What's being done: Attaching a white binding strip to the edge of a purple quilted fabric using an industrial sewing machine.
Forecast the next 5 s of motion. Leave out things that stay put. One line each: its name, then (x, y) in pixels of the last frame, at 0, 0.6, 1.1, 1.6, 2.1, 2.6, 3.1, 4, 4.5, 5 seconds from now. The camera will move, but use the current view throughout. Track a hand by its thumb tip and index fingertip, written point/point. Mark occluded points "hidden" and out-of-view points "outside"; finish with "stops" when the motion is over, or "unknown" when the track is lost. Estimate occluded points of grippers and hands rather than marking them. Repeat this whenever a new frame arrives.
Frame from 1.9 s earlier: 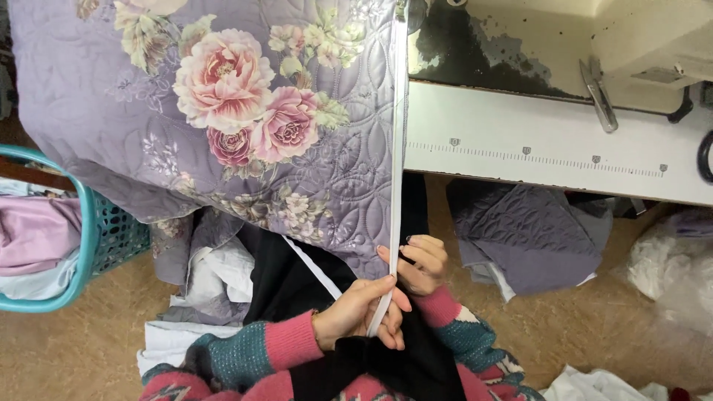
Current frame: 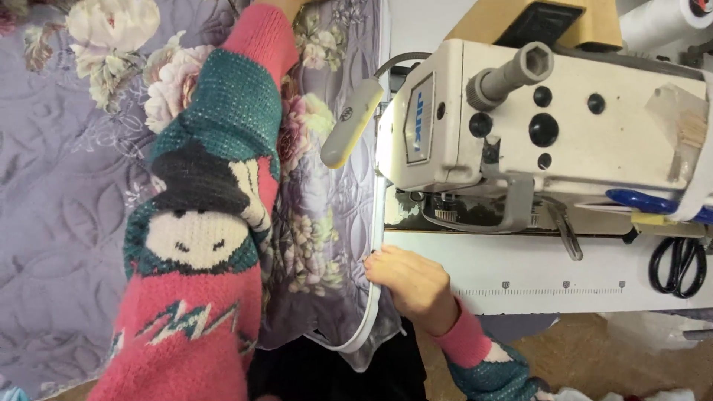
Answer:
purple floral quilted fabric: (145, 167) (114, 153) (170, 140) (204, 97) (170, 143) (166, 134) (165, 141) (147, 121) (140, 103) (150, 70)
white binding strip: (374, 292) (379, 245) (371, 245) (360, 266) (397, 241) (380, 223) (379, 225) (372, 248) (370, 226) (367, 226)
right hand: (379, 274)/(366, 274) (380, 216)/(367, 208) (366, 213)/(366, 206) (360, 256)/(370, 231) (398, 265)/(398, 258) (377, 261)/(371, 252) (375, 257)/(367, 253) (379, 232)/(370, 225) (381, 195)/(374, 188) (379, 207)/(368, 189)

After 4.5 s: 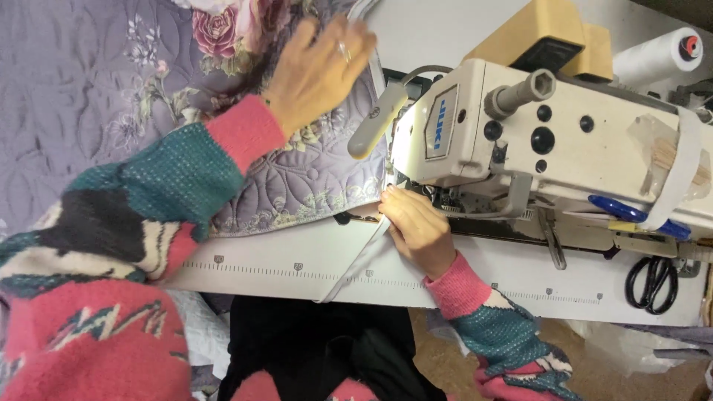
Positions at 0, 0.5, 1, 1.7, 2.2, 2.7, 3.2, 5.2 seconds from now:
purple floral quilted fabric: (173, 106) (187, 77) (197, 135) (203, 116) (190, 136) (155, 175) (156, 177) (209, 234)
white binding strip: (373, 239) (371, 240) (367, 243) (366, 237) (367, 238) (354, 252) (353, 253) (359, 287)
left hand: (346, 61)/(358, 46) (359, 192)/(376, 185) (356, 204)/(374, 192) (347, 201)/(367, 191) (352, 197)/(370, 183) (361, 200)/(370, 178) (363, 201)/(367, 175) (242, 173)/(263, 180)
right hand: (386, 211)/(380, 204) (384, 223)/(375, 205) (377, 225)/(377, 214) (378, 219)/(375, 209) (380, 217)/(377, 203) (367, 226)/(365, 220) (366, 221)/(369, 215) (323, 342)/(300, 348)

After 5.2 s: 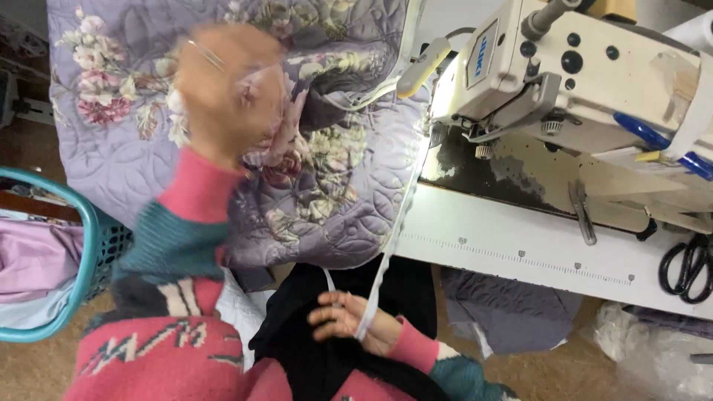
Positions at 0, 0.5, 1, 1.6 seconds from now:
purple floral quilted fabric: (278, 145) (240, 157) (258, 206) (258, 197)
white binding strip: (390, 245) (379, 234) (395, 251) (389, 264)
left hand: (311, 94)/(327, 102) (29, 70)/(11, 74) (141, 226)/(112, 227) (370, 341)/(380, 350)
right hand: (354, 291)/(331, 297) (328, 280)/(329, 267) (345, 334)/(386, 286) (384, 298)/(370, 285)

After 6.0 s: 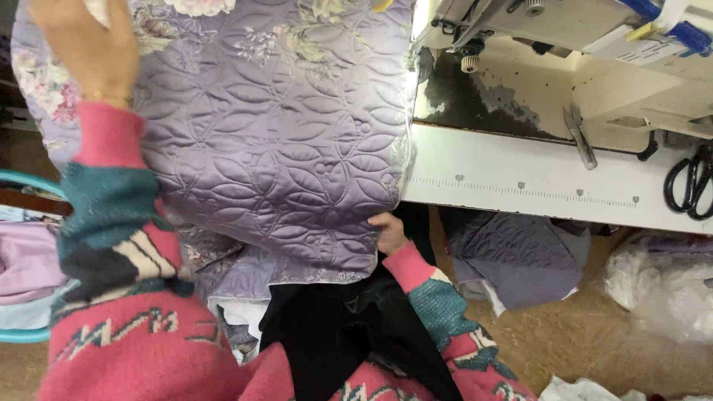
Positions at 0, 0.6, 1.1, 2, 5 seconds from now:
purple floral quilted fabric: (251, 139) (240, 155) (233, 171) (245, 165) (291, 128)
white binding strip: (408, 162) (363, 232) (341, 218) (396, 221) (425, 89)
right hand: (372, 219)/(358, 197) (394, 302)/(376, 286) (363, 258)/(349, 251) (378, 284)/(377, 283) unknown

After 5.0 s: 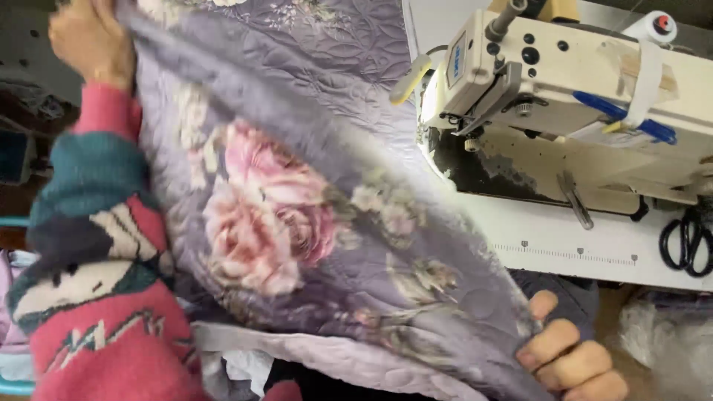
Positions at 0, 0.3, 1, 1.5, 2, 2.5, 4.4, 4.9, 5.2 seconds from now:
purple floral quilted fabric: (306, 189) (280, 186) (264, 222) (272, 241) (281, 233) (317, 197) (253, 86) (259, 122) (299, 168)
white binding strip: (429, 156) (422, 268) (389, 258) (412, 313) (410, 291) (403, 261) (412, 191) (411, 135) (411, 135)
left hand: (121, 31)/(112, 58) (108, 40)/(90, 63) (386, 321)/(397, 313) outside (416, 386)/outside (410, 126)/(412, 96) unknown

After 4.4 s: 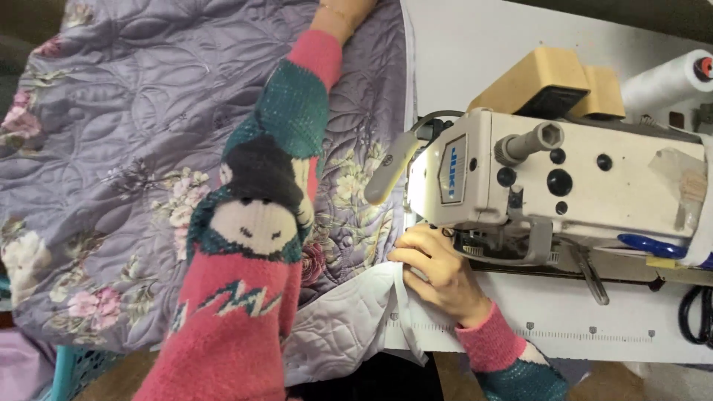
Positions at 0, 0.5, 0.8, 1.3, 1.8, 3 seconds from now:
purple floral quilted fabric: (195, 167) (218, 183) (276, 206) (244, 236) (214, 309) (223, 347)
white binding strip: (403, 306) (401, 265) (401, 265) (406, 367) outside outside
right hand: (398, 261)/(393, 257) (276, 397)/outside unknown

